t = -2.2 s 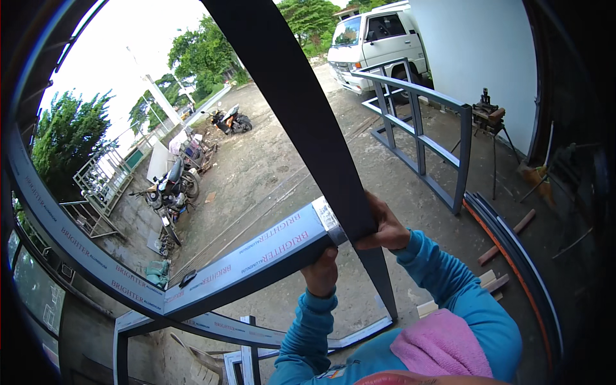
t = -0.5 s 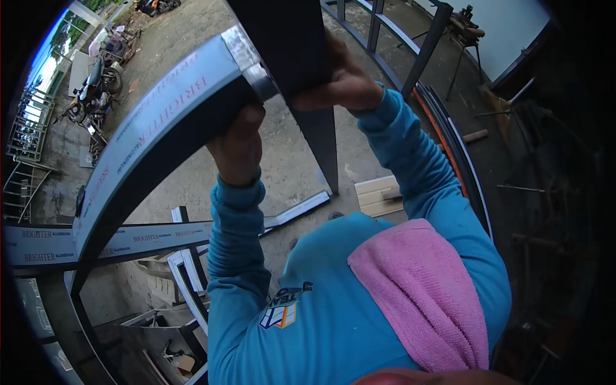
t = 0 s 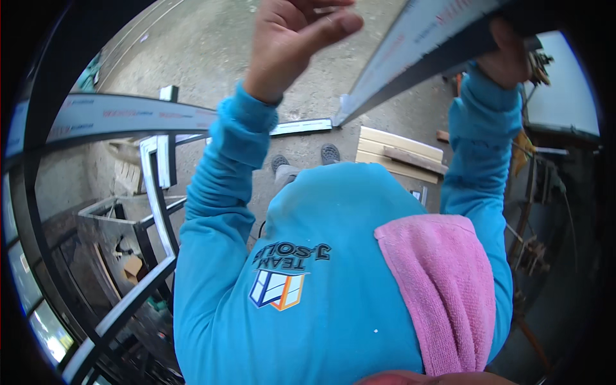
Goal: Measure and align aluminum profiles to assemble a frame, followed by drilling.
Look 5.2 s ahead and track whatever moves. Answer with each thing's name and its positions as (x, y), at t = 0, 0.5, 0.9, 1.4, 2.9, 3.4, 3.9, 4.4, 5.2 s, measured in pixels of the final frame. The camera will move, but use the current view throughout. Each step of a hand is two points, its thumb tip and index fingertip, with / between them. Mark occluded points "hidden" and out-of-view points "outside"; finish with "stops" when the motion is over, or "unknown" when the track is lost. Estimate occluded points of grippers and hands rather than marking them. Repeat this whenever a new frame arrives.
large dark aluminum frame: (67, 123) (81, 117) (113, 97) (109, 112) stops
short aluminum profile with printed film: (167, 142) (163, 144) (170, 145) (215, 212) (290, 126) stops
left hand: (346, 19)/outside (166, 154)/(157, 158) (180, 165)/(159, 160) (220, 249)/(202, 237) (241, 126)/(243, 125) stops
right hand: (507, 48)/(492, 10) (497, 41)/(502, 8) (465, 54)/(504, 15) (280, 195)/(280, 179) (333, 137)/(328, 127) stops

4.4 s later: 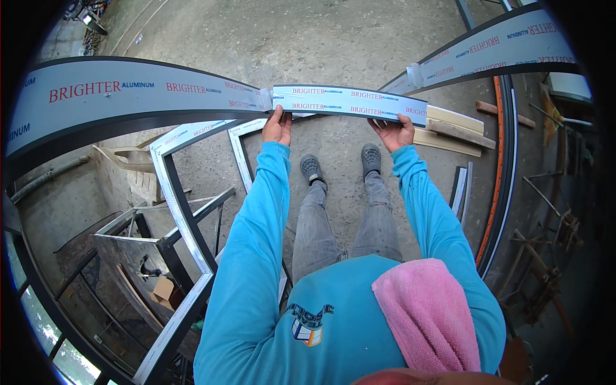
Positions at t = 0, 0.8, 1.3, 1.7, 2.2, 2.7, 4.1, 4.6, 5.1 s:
short aluminum profile with printed film: (350, 101) (350, 101) (353, 100) (353, 103) (352, 102) (351, 102) (352, 105) (350, 114) (350, 112)

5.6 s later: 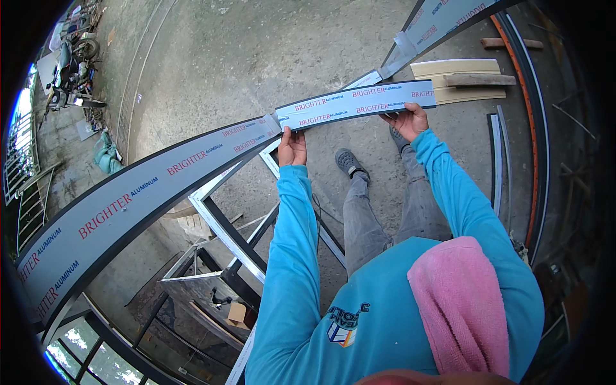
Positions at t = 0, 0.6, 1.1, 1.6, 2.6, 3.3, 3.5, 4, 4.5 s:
short aluminum profile with printed film: (355, 103) (353, 99) (354, 99) (354, 100) (347, 100) (336, 94) (332, 93) (332, 89) (321, 81)
left hand: (284, 128)/(288, 124) (282, 130)/(286, 125) (281, 130)/(285, 125) (280, 131)/(285, 126) (271, 135)/(278, 130) (402, 95)/(388, 58) (397, 95)/(385, 58) (393, 92)/(381, 63) (385, 75)/(368, 47)
right hand: (408, 105)/(394, 94) (404, 99)/(392, 91) (405, 99)/(392, 90) (403, 98)/(392, 89) (386, 99)/(380, 96) (378, 98)/(370, 92) (398, 99)/(403, 89) (415, 45)/(417, 5) (415, 39)/(417, 4)

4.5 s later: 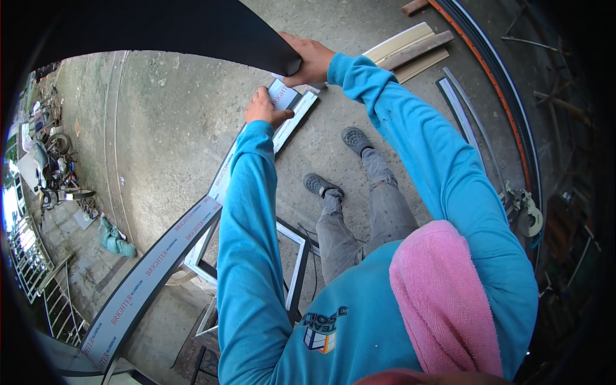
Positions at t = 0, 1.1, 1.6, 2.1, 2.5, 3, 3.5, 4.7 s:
large dark aluminum frame: (123, 313) (123, 310) (130, 300) (120, 317) (121, 312) (122, 314) (123, 315) (114, 324)
short aluminum profile with printed film: (236, 149) (267, 96) (250, 136) (259, 131) (279, 106) (232, 137) (234, 134) (232, 156)
left hand: (289, 114)/(266, 94) (284, 110)/(260, 93) (283, 109)/(269, 93) (289, 100)/(270, 82) (304, 85)/(284, 66) (301, 83)/(279, 69) (306, 81)/(275, 64) (311, 86)/(287, 64)
right hand: (286, 77)/(271, 40) (281, 80)/(264, 40) (272, 89)/(255, 49) (274, 93)/(254, 52) (282, 84)/(264, 46) (289, 84)/(270, 48) (290, 81)/(262, 44) (288, 89)/(273, 47)

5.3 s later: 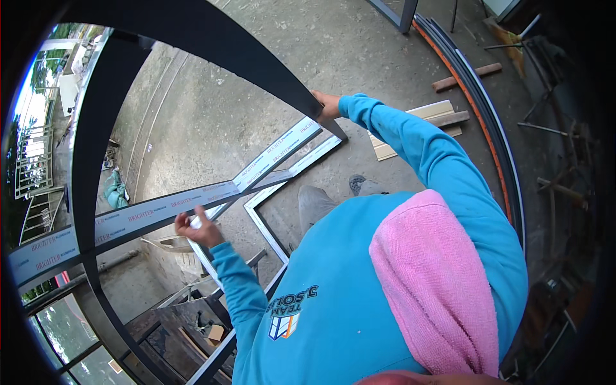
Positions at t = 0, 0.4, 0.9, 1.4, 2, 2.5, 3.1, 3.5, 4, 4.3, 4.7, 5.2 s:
large dark aluminum frame: (91, 236) (111, 244) (125, 242) (128, 234) (108, 221) (113, 195) (95, 244) (97, 247) (151, 231) (139, 227) (150, 214) (228, 196)
left hand: (200, 205)/(185, 212) (140, 231)/(134, 230) (142, 229)/(137, 229) (141, 229)/(136, 230) (142, 221)/(134, 223) (144, 217)/(134, 218) (115, 239)/(92, 261) (137, 74)/(116, 39) (196, 21)/outside (312, 6)/outside (268, 8)/outside (163, 192)/(132, 190)
right hand: (313, 122)/(303, 94) (317, 118)/(301, 96) (328, 118)/(321, 114) (321, 115)/(313, 110) unknown

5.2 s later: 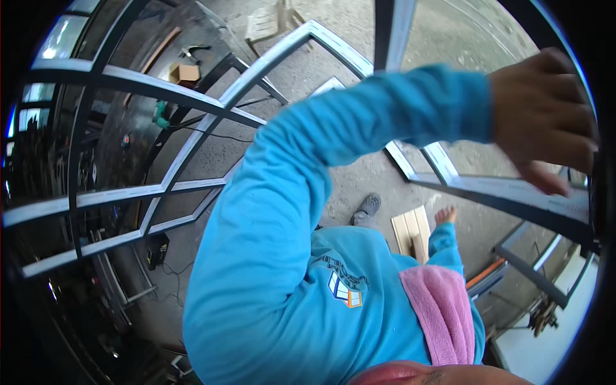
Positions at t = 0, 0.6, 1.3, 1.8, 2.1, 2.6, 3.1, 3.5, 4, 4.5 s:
short aluminum profile with printed film: (438, 162) (438, 162) (438, 162) (438, 162) (438, 162) (429, 145) stops
green corded electric drill: (162, 116) (162, 116) (163, 114) (217, 166) (332, 217) (405, 276) (461, 231) (465, 212) stops
left hand: (529, 179)/(545, 147) (193, 125)/(188, 129) (164, 119)/(166, 120) (224, 182)/(216, 167) (313, 226)/(317, 208) (424, 174)/(437, 162) (436, 181)/(452, 177) stops
right hand: (458, 215)/(452, 213) (381, 177)/(381, 177) (286, 190)/(296, 187) (213, 174)/(237, 161) (323, 200)/(349, 200) (399, 259)/(404, 261) (460, 212)/(456, 215) (461, 196)/(457, 196) stops

